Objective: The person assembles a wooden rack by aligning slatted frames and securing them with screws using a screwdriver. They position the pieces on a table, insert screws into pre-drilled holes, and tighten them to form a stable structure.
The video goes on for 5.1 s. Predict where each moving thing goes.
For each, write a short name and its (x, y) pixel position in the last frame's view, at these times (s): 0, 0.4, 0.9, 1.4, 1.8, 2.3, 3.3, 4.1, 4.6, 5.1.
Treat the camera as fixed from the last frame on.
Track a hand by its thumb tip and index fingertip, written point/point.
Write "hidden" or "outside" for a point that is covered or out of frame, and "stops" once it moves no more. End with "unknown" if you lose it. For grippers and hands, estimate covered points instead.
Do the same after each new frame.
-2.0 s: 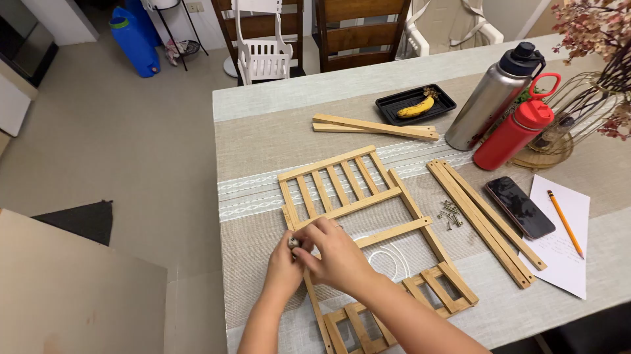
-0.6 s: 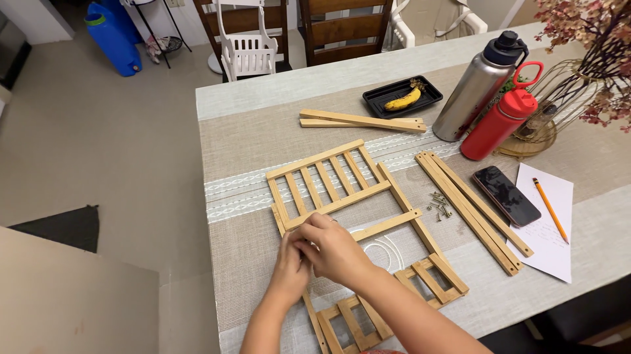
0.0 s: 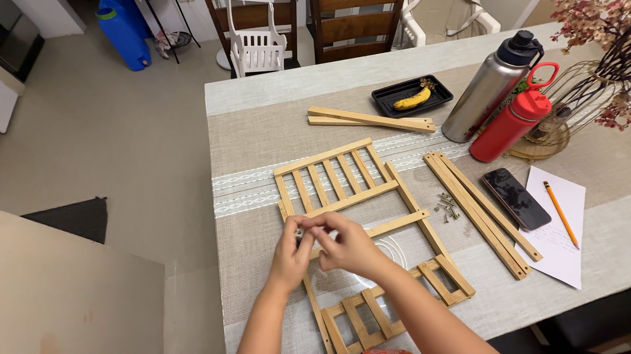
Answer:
small black screwdriver with silver end: (299, 238) (294, 248) (304, 243) (313, 238) (307, 240) (303, 240) (295, 240) (295, 245) (292, 249) (294, 241)
left hand: (311, 230)/(310, 224) (299, 235)/(293, 229) (314, 223)/(317, 231) (327, 243)/(316, 240) (324, 235)/(309, 234) (313, 237)/(313, 231) (309, 243)/(302, 232) (308, 249)/(301, 239) (305, 251)/(299, 235) (300, 249)/(297, 231)
right hand: (312, 235)/(306, 228) (329, 237)/(321, 228) (330, 238)/(322, 234) (334, 241)/(324, 238) (327, 238)/(320, 227) (291, 241)/(297, 233) (299, 238)/(298, 230) (293, 249)/(289, 243) (295, 252)/(288, 243) (291, 246)/(297, 233)

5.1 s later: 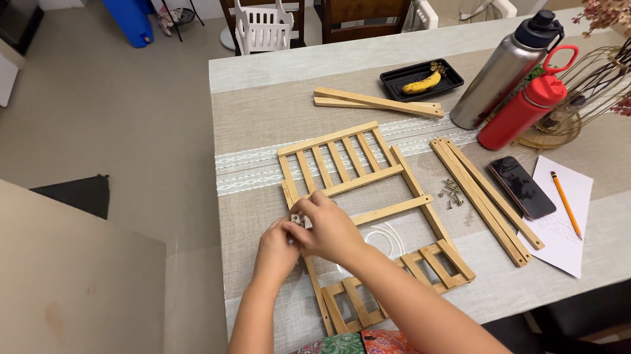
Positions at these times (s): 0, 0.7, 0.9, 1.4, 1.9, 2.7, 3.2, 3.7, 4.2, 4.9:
left hand: (301, 232)/(299, 214) (311, 231)/(305, 220) stops
right hand: (292, 228)/(298, 216) (300, 239)/(286, 229) (302, 223)/(310, 213) (295, 231)/(287, 225) (299, 222)/(306, 206) (303, 221)/(309, 209) (299, 227)/(291, 209) (305, 219)/(312, 209) (303, 225)/(294, 217) (295, 230)/(291, 221)

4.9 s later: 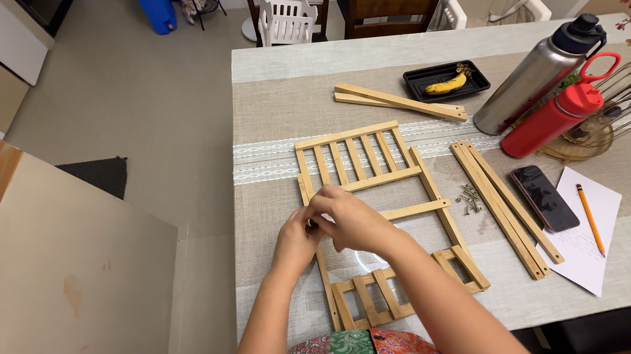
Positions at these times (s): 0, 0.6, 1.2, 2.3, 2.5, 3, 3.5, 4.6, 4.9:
small black screwdriver with silver end: (314, 223) (315, 215) (311, 220) (315, 212) (317, 220) (315, 218) (325, 214) (312, 219) (317, 216)
right hand: (310, 225)/(306, 216) (316, 219)/(316, 207) (315, 221)/(309, 207) (316, 223)/(315, 203) (322, 240)/(298, 221) (310, 222)/(306, 202) (317, 210)/(329, 201) (316, 222)/(315, 213) (310, 220)/(319, 207)

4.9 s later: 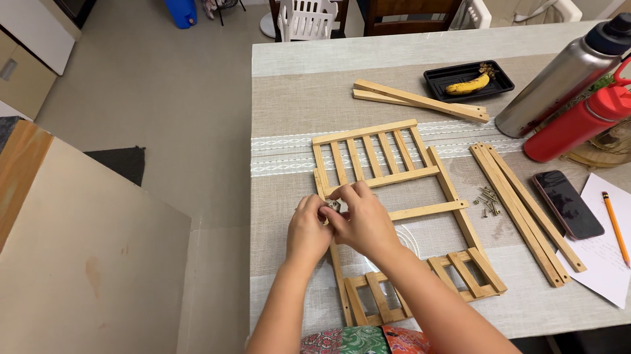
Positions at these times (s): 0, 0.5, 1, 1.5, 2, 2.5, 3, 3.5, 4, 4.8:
left hand: (333, 216)/(325, 212) (338, 220)/(333, 201) (338, 219)/(329, 207) (336, 220)/(330, 204) (337, 216)/(329, 206) (339, 218)/(334, 202) (341, 219)/(335, 200) (339, 218)/(336, 199) (343, 216)/(335, 201) (338, 210)/(334, 178)
right hand: (326, 212)/(335, 199) (331, 212)/(338, 205) (332, 210)/(335, 205) (333, 208)/(327, 200) (339, 221)/(323, 211) (328, 207)/(328, 190) (334, 216)/(342, 203) (334, 218)/(328, 202) (337, 210)/(329, 197) (340, 208)/(340, 183)

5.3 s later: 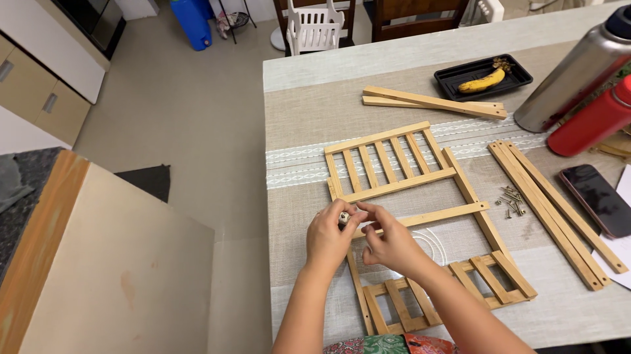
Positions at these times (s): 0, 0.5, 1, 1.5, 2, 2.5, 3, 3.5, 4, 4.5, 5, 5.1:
small black screwdriver with silver end: (344, 219) (340, 219) (339, 216) (332, 220) (347, 220) (332, 213) (344, 212) (344, 222) (342, 231) (344, 233) (339, 230) (338, 228)
left hand: (367, 214)/(352, 214) (355, 220)/(344, 212) (355, 208)/(347, 213) (349, 212)/(330, 219) (347, 204)/(356, 208) (346, 195)/(337, 201) (342, 212)/(339, 191) (351, 230)/(341, 197) (345, 235)/(342, 211) (346, 243)/(344, 222) (343, 243)/(338, 200) (341, 239)/(340, 203)
right hand: (366, 234)/(359, 207) (363, 239)/(357, 224) (364, 237)/(356, 222) (364, 236)/(354, 221) (369, 239)/(359, 227) (363, 239)/(353, 225) (341, 227)/(344, 194) (355, 232)/(337, 225) (352, 240)/(338, 228) (346, 243)/(338, 228) (345, 239)/(343, 224) (349, 236)/(343, 222)

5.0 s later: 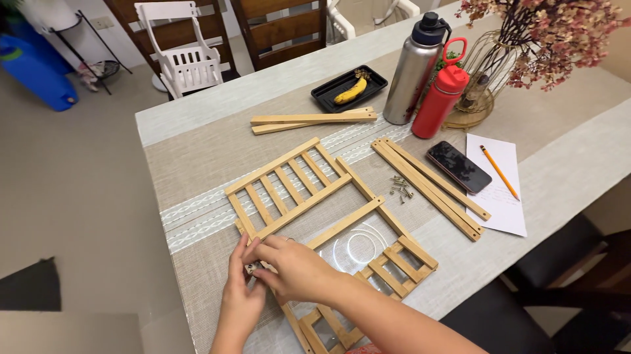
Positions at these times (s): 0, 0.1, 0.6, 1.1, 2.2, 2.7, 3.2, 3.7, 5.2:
small black screwdriver with silver end: (251, 268) (251, 266) (249, 272) (246, 258) (264, 257) (266, 260) (261, 269) (258, 255) (257, 270)
left hand: (263, 277)/(246, 237) (261, 274)/(251, 238) (261, 266)/(253, 265) (258, 253)/(250, 250) (273, 254)/(268, 244) (280, 261)/(268, 241) (272, 264)/(266, 252) (269, 260)/(267, 243) (273, 264)/(267, 252)
right hand: (256, 276)/(250, 262) (259, 272)/(250, 259) (261, 262)/(258, 254) (258, 262)/(246, 240) (403, 176)/(405, 159) (266, 254)/(265, 245) (254, 281)/(246, 274) (252, 266)/(259, 242) (258, 271)/(253, 263)

